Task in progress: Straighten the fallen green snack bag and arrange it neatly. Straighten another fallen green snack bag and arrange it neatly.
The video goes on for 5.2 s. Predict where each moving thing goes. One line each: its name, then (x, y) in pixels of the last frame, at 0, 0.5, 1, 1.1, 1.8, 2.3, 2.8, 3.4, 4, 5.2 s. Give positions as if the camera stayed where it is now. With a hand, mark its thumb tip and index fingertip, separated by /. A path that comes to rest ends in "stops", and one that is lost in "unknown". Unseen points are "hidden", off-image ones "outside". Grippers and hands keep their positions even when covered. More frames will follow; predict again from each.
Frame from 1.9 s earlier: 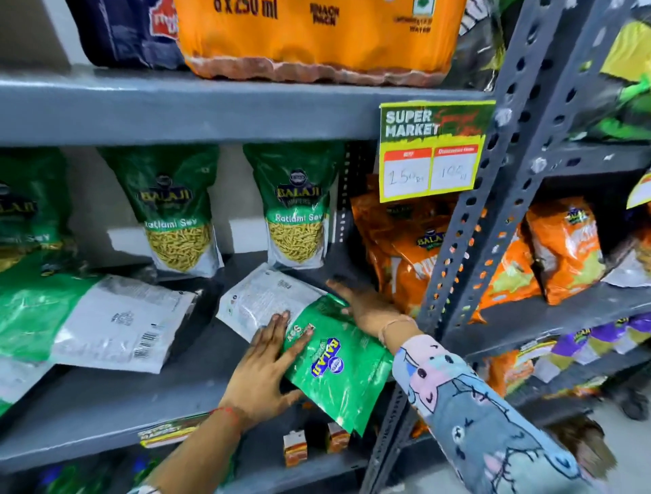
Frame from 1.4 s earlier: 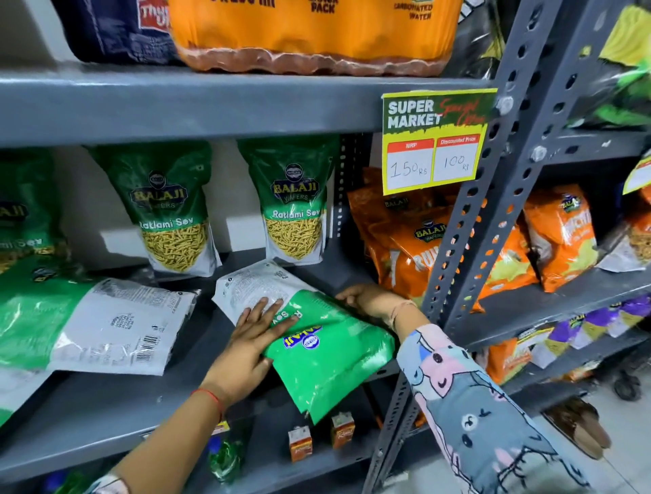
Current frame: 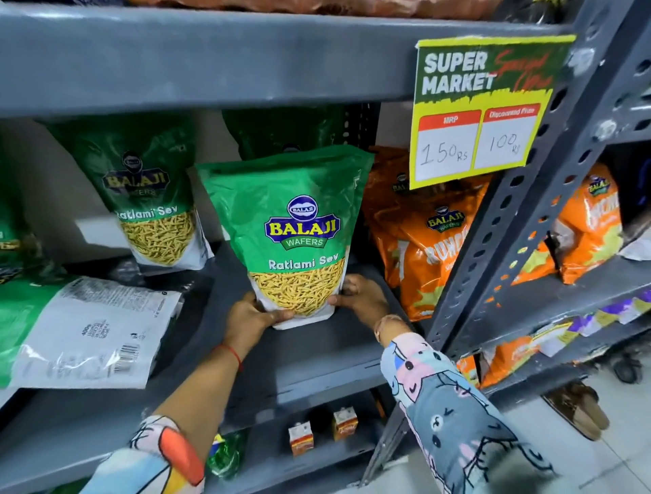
green Balaji Ratlami Sev bag: (295, 237) (315, 256) (321, 257) (324, 261) (351, 264) stops
green Balaji Ratlami Sev bag: (61, 331) (61, 331) (61, 331) (61, 331) (35, 324) (69, 290) (114, 246) (154, 248) (152, 260) (102, 324)
left hand: (297, 315)/(275, 299) (309, 357)/(291, 335) (314, 358)/(286, 329) (301, 356)/(258, 322) (73, 352)/(77, 360) (100, 333)/(103, 313) (116, 329)/(115, 299) (137, 328)/(102, 290) (134, 349)/(137, 320) outside
right hand: (328, 304)/(331, 287) (353, 342)/(354, 320) (350, 347)/(371, 315) (356, 351)/(390, 311) (98, 291)/(129, 262) (153, 301)/(152, 285) (111, 364)/(179, 305) (180, 330)/(195, 289) (199, 330)/(200, 318) outside/(68, 433)

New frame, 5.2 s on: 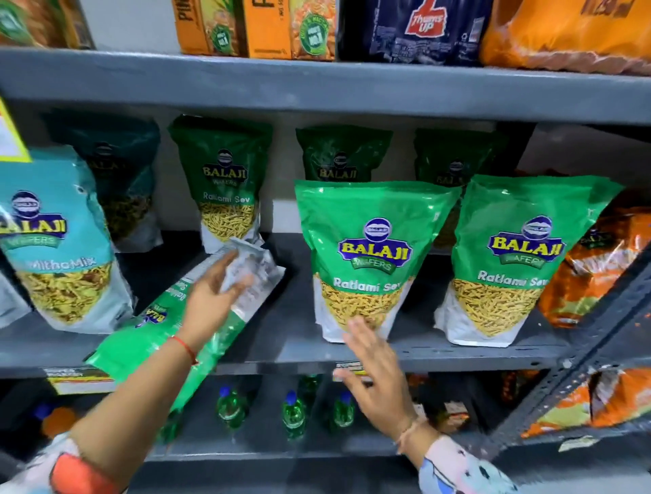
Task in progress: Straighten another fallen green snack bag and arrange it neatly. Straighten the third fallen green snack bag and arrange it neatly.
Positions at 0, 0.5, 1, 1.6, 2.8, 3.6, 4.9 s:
green Balaji Ratlami Sev bag: (188, 321) (195, 326) (218, 244) (233, 225) (207, 253) (219, 253) (210, 254)
left hand: (250, 277)/(237, 251) (184, 258)/(190, 267) (178, 283)/(185, 264) (215, 274)/(212, 271) (151, 272)/(159, 258) (169, 319)/(174, 312) (193, 334)/(192, 299)
right hand: (335, 362)/(342, 326) (259, 320)/(246, 286) (251, 265)/(250, 264) (254, 285)/(257, 281) (266, 260)/(274, 246) (265, 321)/(261, 315) (232, 331)/(245, 307)

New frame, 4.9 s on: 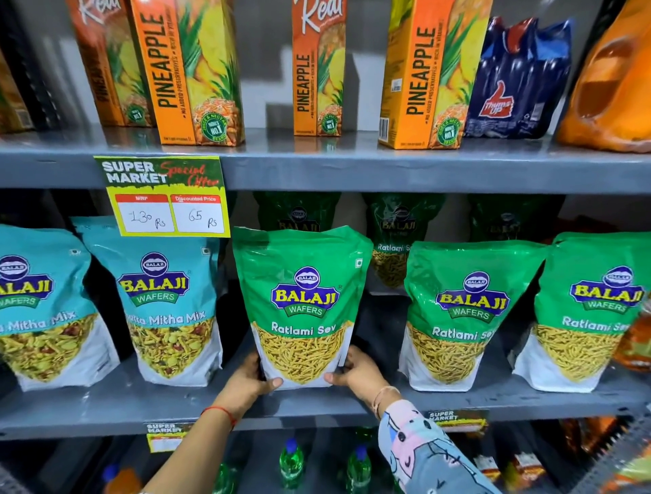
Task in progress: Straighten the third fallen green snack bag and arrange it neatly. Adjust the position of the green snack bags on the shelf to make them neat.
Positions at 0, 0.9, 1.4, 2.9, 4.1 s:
green Balaji Ratlami Sev bag: (589, 309) (589, 309) (589, 309) (589, 309) (564, 303)
green Balaji Ratlami Sev bag: (465, 311) (459, 309) (447, 306) stops
green Balaji Ratlami Sev bag: (302, 305) (283, 304) stops
left hand: (285, 385)/(277, 349) (411, 303)/(402, 287) (385, 295)/(387, 294) (547, 316)/(536, 321) (511, 363)/(507, 350)
right hand: (321, 381)/(326, 356) (524, 306)/(516, 298) (501, 295)/(496, 291) (616, 316)/(605, 309) (590, 372)/(577, 348)

